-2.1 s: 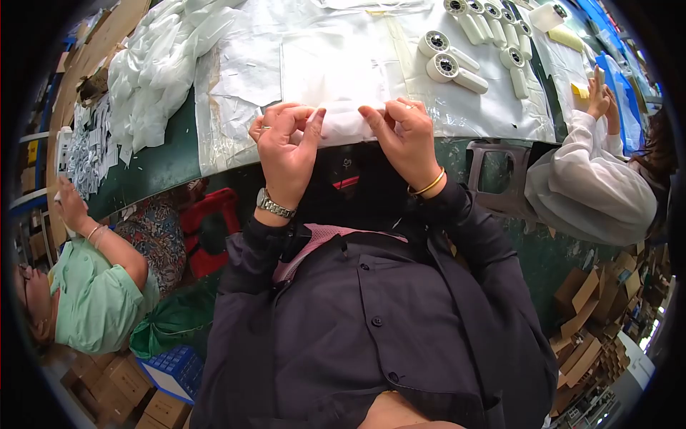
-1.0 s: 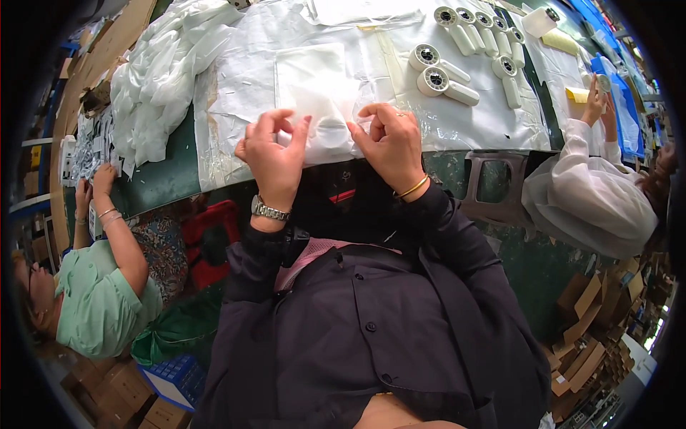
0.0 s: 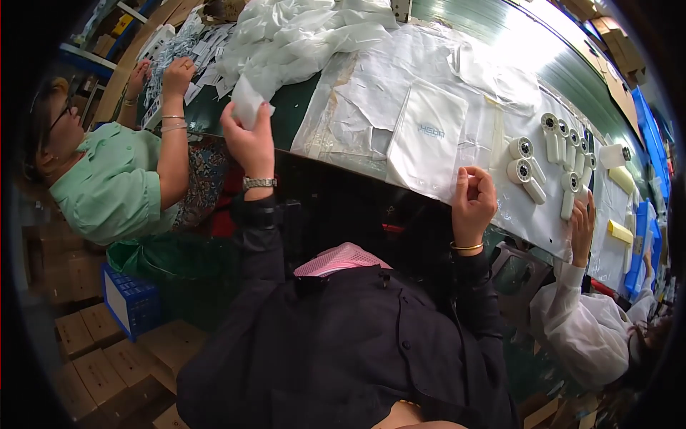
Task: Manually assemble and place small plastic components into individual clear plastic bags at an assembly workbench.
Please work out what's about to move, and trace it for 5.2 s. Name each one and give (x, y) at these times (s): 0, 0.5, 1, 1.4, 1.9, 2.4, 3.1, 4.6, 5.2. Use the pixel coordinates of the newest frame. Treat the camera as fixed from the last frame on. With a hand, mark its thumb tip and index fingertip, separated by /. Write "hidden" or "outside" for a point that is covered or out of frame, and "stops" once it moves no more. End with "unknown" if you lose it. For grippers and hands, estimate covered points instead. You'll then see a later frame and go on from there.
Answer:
white mini fan wrapped in a frosted bag: (249, 103) (222, 93) (248, 95) (248, 95) (248, 95) (248, 95) hidden hidden hidden
white plastic mini fan: (526, 179) (526, 179) (523, 176) (505, 186) (443, 176) (442, 206) (442, 186) (432, 143) (432, 127)
left hand: (268, 102)/(241, 102) (233, 91)/(209, 94) (390, 164)/(391, 149) (409, 175)/(415, 166) (418, 174)/(417, 171) (425, 166)/(428, 162) (418, 176)/(414, 139) (405, 187)/(404, 156) (410, 158)/(425, 118)
right hand: (462, 170)/(467, 170) (461, 174)/(465, 173) (505, 168)/(525, 169) (487, 193)/(504, 181) (433, 205)/(460, 186) (428, 227)/(454, 201) (424, 198)/(449, 174) (435, 168)/(445, 148) (445, 184)/(455, 171)

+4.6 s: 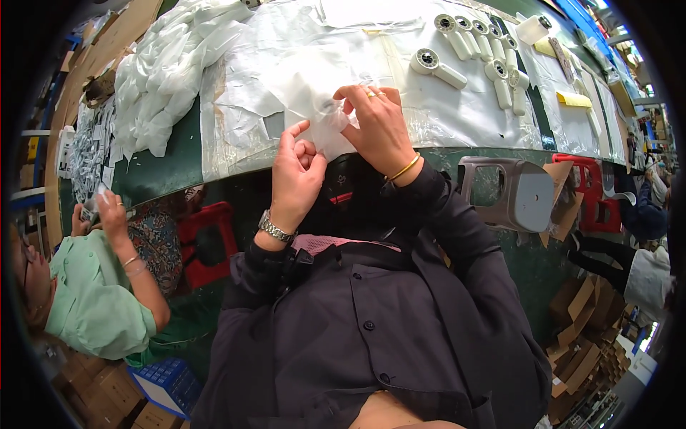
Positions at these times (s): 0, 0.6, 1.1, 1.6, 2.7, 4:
white plastic mini fan: (324, 101) (314, 85) (315, 91) (320, 103) (321, 108) (324, 109)
frosted plastic bag: (316, 107) (325, 101) (323, 116) (324, 127) (318, 131) (321, 124)
left hand: (322, 155)/(308, 126) (314, 125)/(305, 81) (307, 163)/(296, 144) (304, 164)/(306, 169) (301, 165)/(303, 182) (310, 167)/(315, 183)
right hand: (341, 122)/(340, 98) (357, 132)/(361, 114) (366, 148)/(370, 129) (358, 166)/(360, 155) (333, 179)/(344, 168) (318, 183)/(325, 169)

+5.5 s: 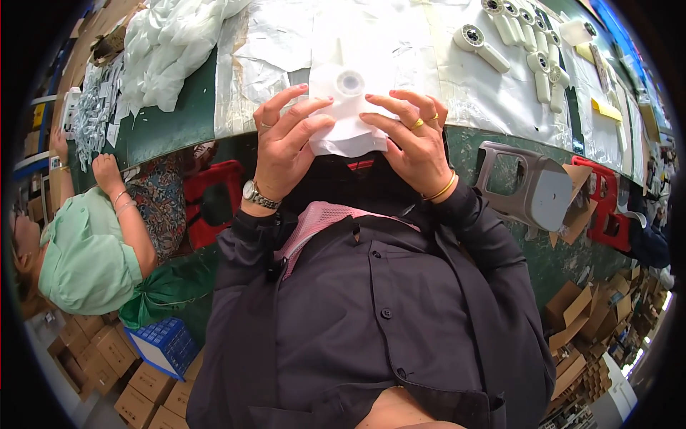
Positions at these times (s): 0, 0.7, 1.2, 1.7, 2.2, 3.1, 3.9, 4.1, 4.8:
frosted plastic bag: (347, 101) (344, 86) (349, 80) (342, 65) (328, 59) (207, 10) hidden hidden hidden
pile of white bagged fans: (169, 45) (169, 45) (169, 45) (169, 45) (169, 45) (169, 45) outside (173, 2) outside
left hand: (323, 128)/(332, 113) (313, 86)/(310, 92) (316, 82)/(306, 95) (337, 89)/(334, 63) (305, 74)/(290, 53) (217, 23)/(192, 6) outside outside (226, 5)/outside
right hand: (380, 133)/(366, 114) (368, 83)/(382, 101) (374, 79)/(389, 99) (349, 82)/(361, 83) (355, 80)/(360, 78) (373, 85)/(379, 85) (377, 91)/(382, 89) (377, 93)/(381, 91) (388, 79)/(395, 73)

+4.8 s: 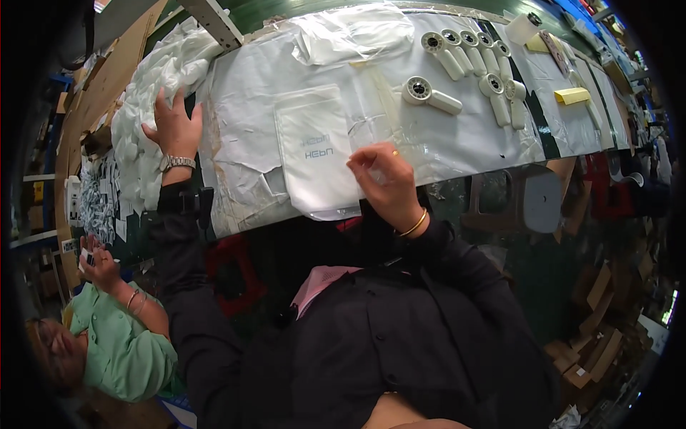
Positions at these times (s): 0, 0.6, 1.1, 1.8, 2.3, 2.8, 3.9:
white plastic mini fan: (430, 95) (421, 95) (382, 153) (357, 200) (354, 222) (349, 219) (340, 181)
frosted plastic bag: (318, 157) (318, 157) (318, 154) (318, 151) (319, 152) (323, 162) (325, 175)
pile of white bagged fans: (159, 102) (150, 179) stops
left hand: (197, 104)/(184, 86) (346, 201)/(337, 177) (336, 203)/(331, 187) (328, 184)/(325, 182) (326, 181)/(325, 177) (328, 188)/(331, 181) (337, 213)/(343, 213)
right hand: (352, 163)/(356, 157) (397, 99)/(425, 82) (384, 177)/(387, 143) (369, 226)/(365, 191) (367, 248)/(359, 219) (358, 241)/(348, 177) (356, 200)/(359, 173)

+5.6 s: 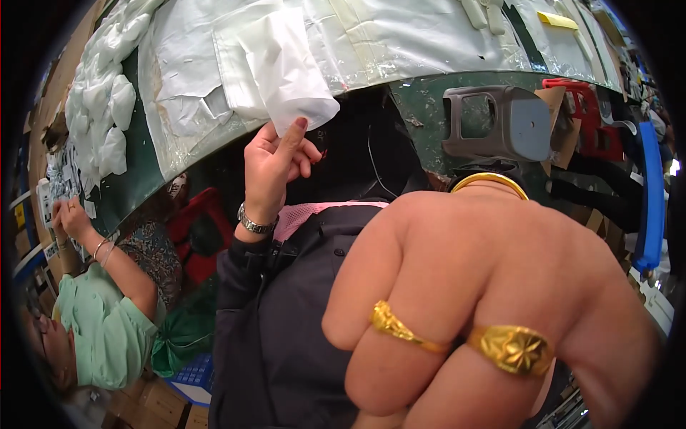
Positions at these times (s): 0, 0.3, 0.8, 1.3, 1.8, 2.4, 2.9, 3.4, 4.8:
white plastic mini fan: (287, 59) (288, 63) (283, 60) (293, 57) (281, 58) (279, 63) (279, 63) (279, 64) (277, 72)
frosted plastic bag: (289, 73) (291, 78) (287, 77) (295, 77) (293, 84) (284, 80) (284, 76) (287, 85) (283, 90)
left hand: (301, 119)/(309, 126) (302, 120)/(308, 128) (288, 120)/(294, 126) (278, 124)/(283, 125) (276, 138)/(281, 147) (269, 127)/(280, 141) (278, 122)/(288, 138) (269, 121)/(277, 134) (272, 123)/(282, 138)
right hand: (491, 360)/(487, 360) (456, 397)/(456, 397) (433, 427)/outside (334, 106)/(349, 101) (344, 116)/(346, 123) (283, 142)/(286, 130) (289, 133)/(293, 123) (312, 152)/(316, 141) (302, 150)/(309, 138)

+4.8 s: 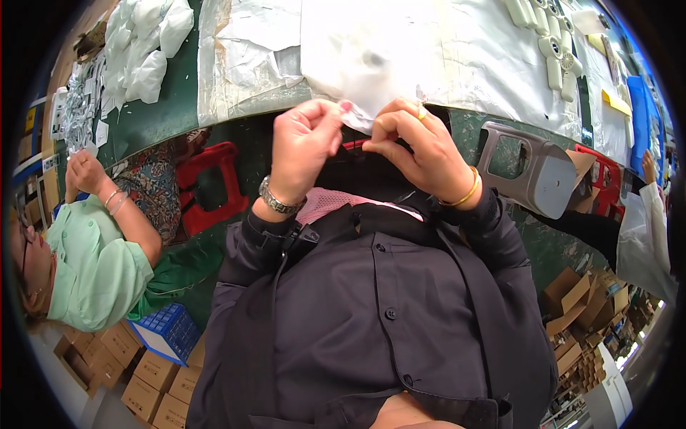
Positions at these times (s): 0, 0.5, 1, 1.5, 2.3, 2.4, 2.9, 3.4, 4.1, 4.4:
frosted plastic bag: (370, 75) (368, 81) (369, 81) (367, 77) (368, 78) (367, 78) (368, 80) (368, 80) (365, 100) (365, 100)
left hand: (344, 103)/(347, 122) (333, 105)/(338, 125) (339, 107)/(343, 128) (349, 113)/(355, 134) (350, 112)/(356, 136) (349, 112)/(355, 138) (348, 111)/(356, 135) (358, 114)/(359, 142) (318, 153)/(312, 149) (310, 107)/(316, 89)
right hand: (369, 143)/(382, 134) (368, 134)/(372, 121) (377, 133)/(383, 125) (360, 136)/(369, 128) (366, 135)/(373, 126) (365, 137)/(373, 127) (366, 133)/(377, 125) (367, 140)/(376, 135) (460, 134)/(468, 115) (412, 125)/(407, 98)

